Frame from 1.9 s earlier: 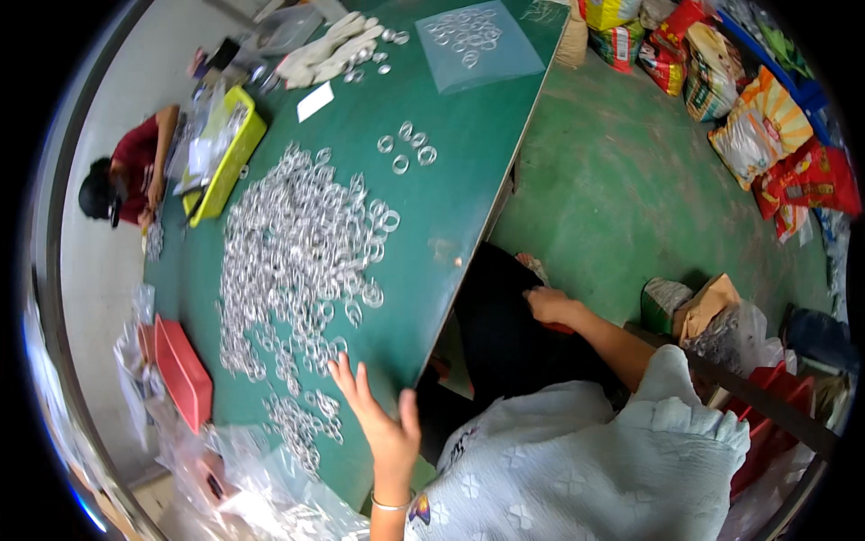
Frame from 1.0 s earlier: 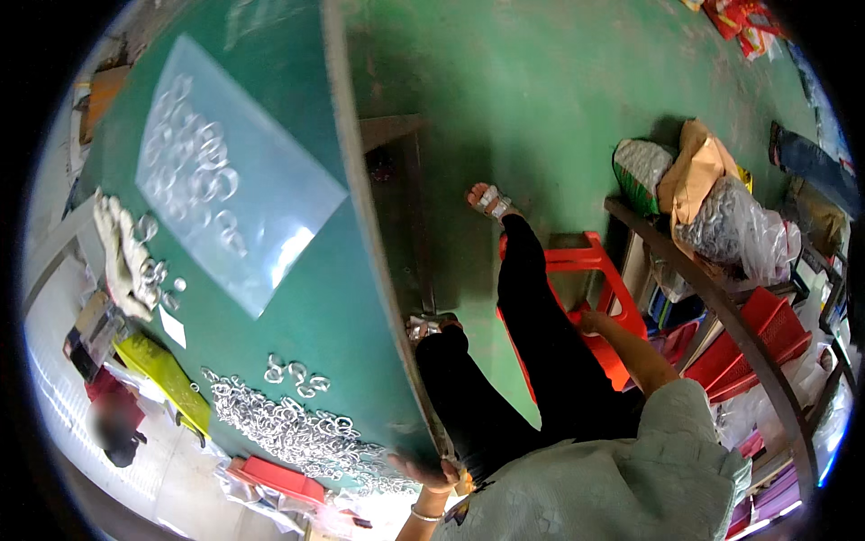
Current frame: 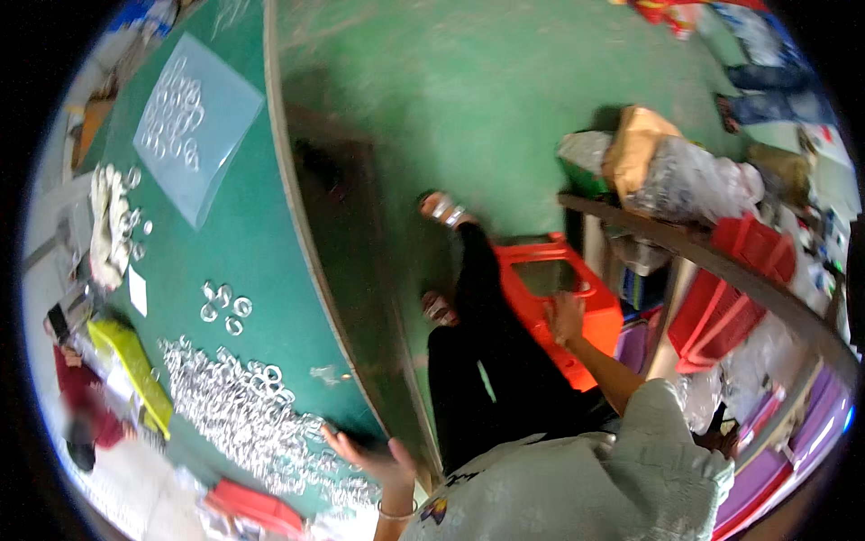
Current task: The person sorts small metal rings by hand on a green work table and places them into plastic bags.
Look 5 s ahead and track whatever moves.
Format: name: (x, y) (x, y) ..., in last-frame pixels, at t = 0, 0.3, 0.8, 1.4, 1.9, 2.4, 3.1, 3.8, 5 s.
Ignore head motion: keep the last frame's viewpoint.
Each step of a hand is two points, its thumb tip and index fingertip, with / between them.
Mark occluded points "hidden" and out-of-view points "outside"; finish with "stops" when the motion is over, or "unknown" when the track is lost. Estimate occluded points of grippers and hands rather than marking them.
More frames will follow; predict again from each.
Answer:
left hand: (389, 439)/(332, 434) (436, 417)/(391, 406) (465, 231)/(439, 206) (386, 301)/(381, 303) (371, 325)/(372, 327) (371, 313)/(376, 317) (367, 304)/(374, 305) (370, 284)/(376, 285) (434, 248)/(429, 251)
right hand: (547, 305)/(554, 296) (547, 304)/(553, 299) (544, 321)/(545, 303) (560, 326)/(562, 313) (578, 338)/(583, 328) (582, 341)/(583, 331) (572, 336)/(575, 327) (571, 329)/(573, 316) (545, 330)/(545, 312)

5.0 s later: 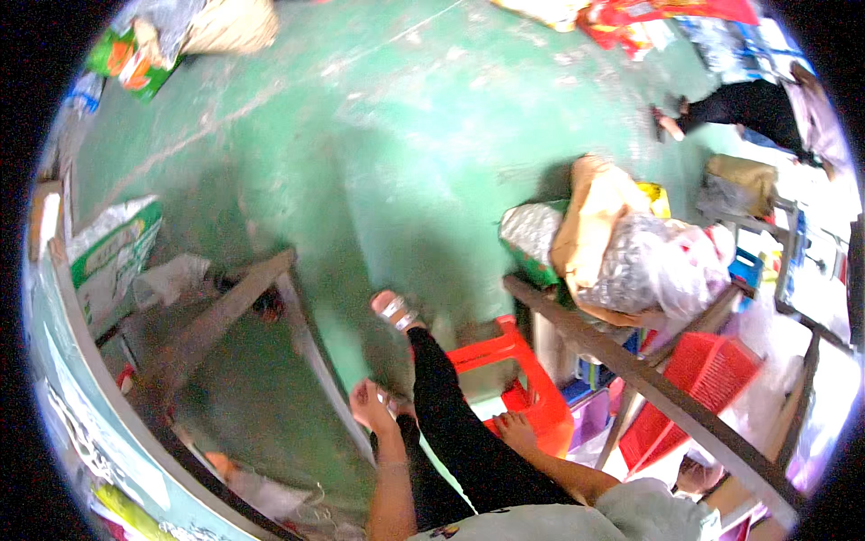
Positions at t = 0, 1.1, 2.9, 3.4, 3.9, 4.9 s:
red plastic stool: (514, 385) (482, 371) hidden hidden (431, 474) (431, 474)
left hand: (372, 386)/(368, 386) (406, 484)/(406, 480) outside outside outside outside
right hand: (496, 434)/(494, 416) (475, 394)/(479, 386) unknown

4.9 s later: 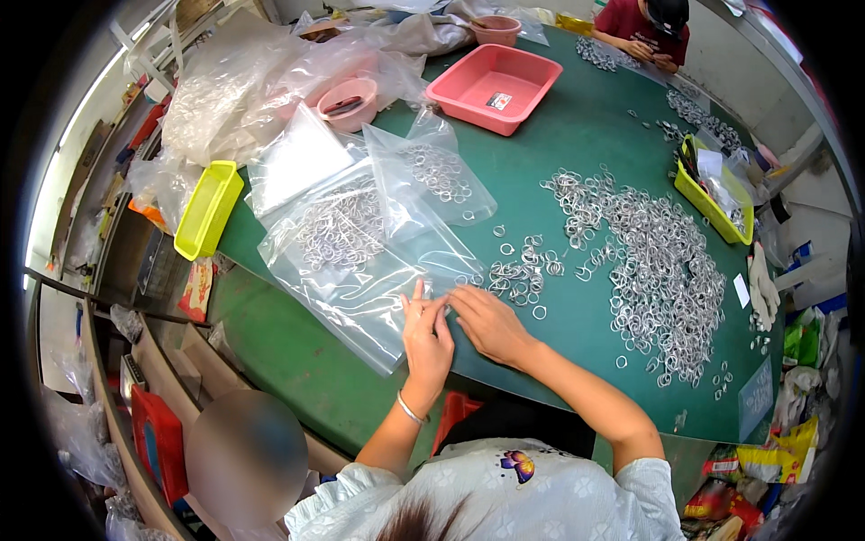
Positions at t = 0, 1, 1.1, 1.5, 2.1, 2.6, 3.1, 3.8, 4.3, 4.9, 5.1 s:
left hand: (437, 310)/(447, 299) (518, 352)/(530, 349) (519, 355)/(530, 352) (507, 363)/(519, 359) (500, 349)/(509, 341) (417, 466)/(415, 471) (401, 507)/(413, 495) (410, 489)/(417, 491) (496, 400)/(501, 395) (515, 325)/(516, 311) (519, 341)/(522, 328)
right hand: (459, 323)/(454, 297) (525, 297)/(519, 271) (534, 306)/(528, 280) (613, 315)/(618, 295) (582, 324)/(587, 310) (583, 358)/(587, 345) (554, 325)/(557, 308) (558, 315)/(562, 300) (558, 264)/(564, 243) (616, 319)/(625, 296) (580, 296)/(584, 281)

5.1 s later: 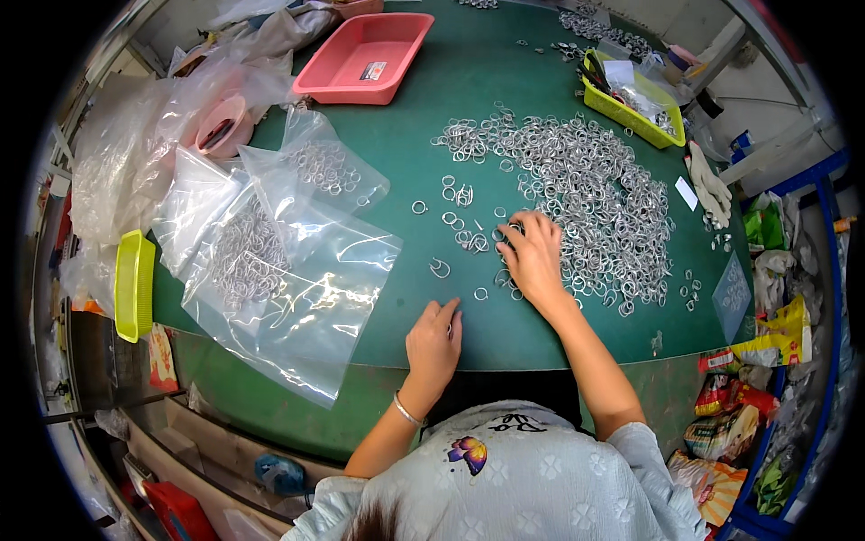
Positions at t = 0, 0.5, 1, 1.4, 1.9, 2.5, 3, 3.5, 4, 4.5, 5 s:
silver metal ring: hidden hidden hidden hidden (514, 263) (495, 335) (501, 341) (613, 315) (692, 327) (672, 313) (613, 389)
left hand: (455, 315)/(455, 301) (465, 348)/(470, 335) (480, 305)/(477, 285) (475, 329)/(495, 324) (466, 332)/(493, 308) (460, 321)/(497, 302) (474, 334)/(496, 305) (483, 340)/(486, 305) (479, 332)/(486, 305) outside outside
right hand: (508, 248)/(507, 231) (517, 313)/(518, 304) (528, 306)/(531, 299) (511, 341)/(513, 333) (515, 270)/(516, 263) (506, 330)/(506, 321) (510, 343)/(512, 336) (621, 318)/(619, 312) (694, 328)/(690, 324) (677, 317)/(671, 312) (623, 381)/(623, 379)

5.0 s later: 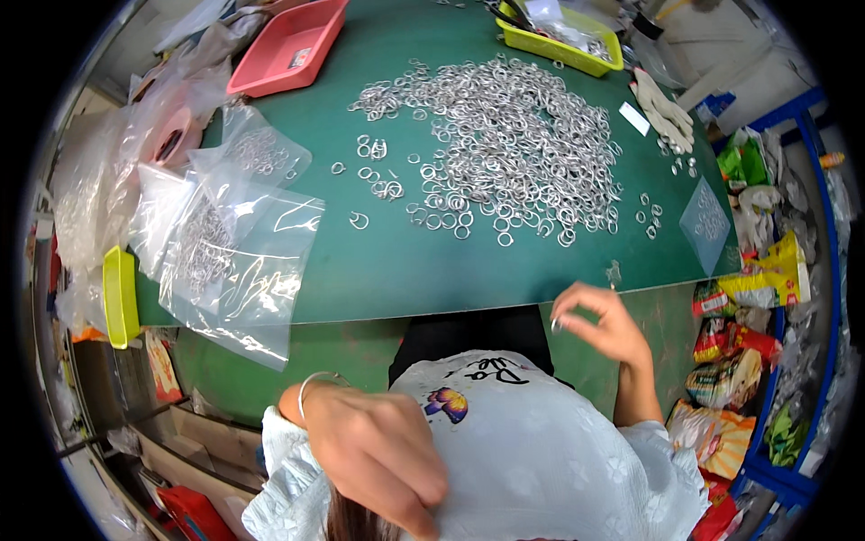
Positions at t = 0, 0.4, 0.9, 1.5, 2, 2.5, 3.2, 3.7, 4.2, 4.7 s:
silver metal ring: (556, 325) (596, 396) (608, 350) (614, 318) (678, 287) (688, 270) (670, 271) (587, 297) (554, 295) (492, 287)
handful of small metal rings: hidden hidden hidden hidden hidden hidden hidden (548, 312) (521, 312) (410, 301)
left hand: (421, 520)/(442, 529) outside (437, 372)/(441, 376) outside (461, 286)/(492, 295) (456, 289)/(477, 284) (450, 292)/(465, 282) (530, 257)/(577, 259) (497, 261)/(551, 254) (400, 284)/(409, 269)
right hand: (565, 315)/(566, 313) (594, 389)/(593, 385) (605, 441)/(588, 432) (624, 321)/(620, 321) (678, 297)/(681, 292) (680, 279)/(702, 272) (668, 280)/(671, 273) (587, 304)/(602, 294) (558, 307)/(564, 295) (496, 283)/(491, 277)

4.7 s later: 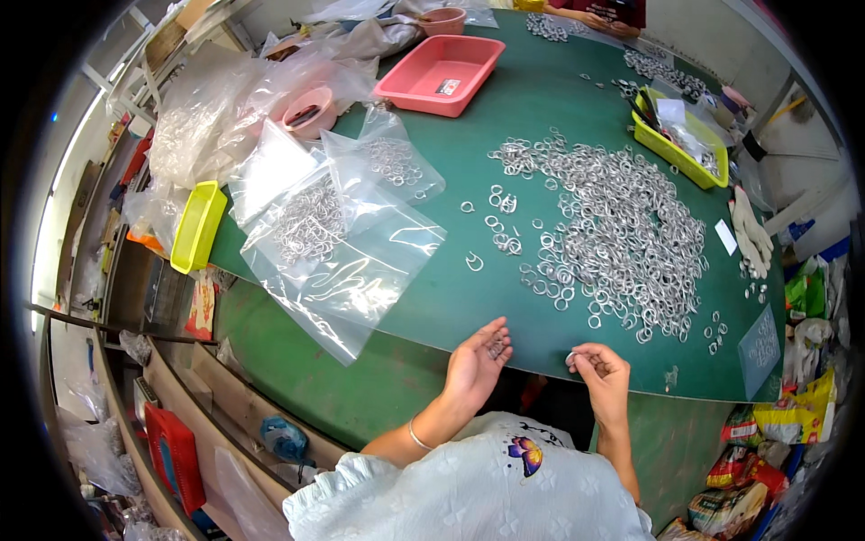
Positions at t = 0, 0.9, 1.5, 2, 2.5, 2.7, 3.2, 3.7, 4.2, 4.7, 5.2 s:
silver metal ring: (572, 360) (526, 341) (527, 341) (527, 338) (527, 339) (527, 339) (526, 339) (536, 331) (528, 333) (511, 322) (499, 320)
handful of small metal rings: (495, 349) (374, 206) hidden hidden hidden hidden hidden hidden hidden hidden hidden
left hand: (492, 331)/(503, 320) (378, 200)/(369, 182) (406, 177)/(402, 169) (418, 203)/(426, 204) (426, 217)/(430, 213) (421, 218)/(423, 212) (386, 187)/(392, 178) (457, 263)/(462, 249) (521, 339)/(528, 327) (502, 331)/(509, 322) (501, 330)/(506, 304)
right hand: (577, 357)/(574, 351) (531, 337)/(527, 333) stops

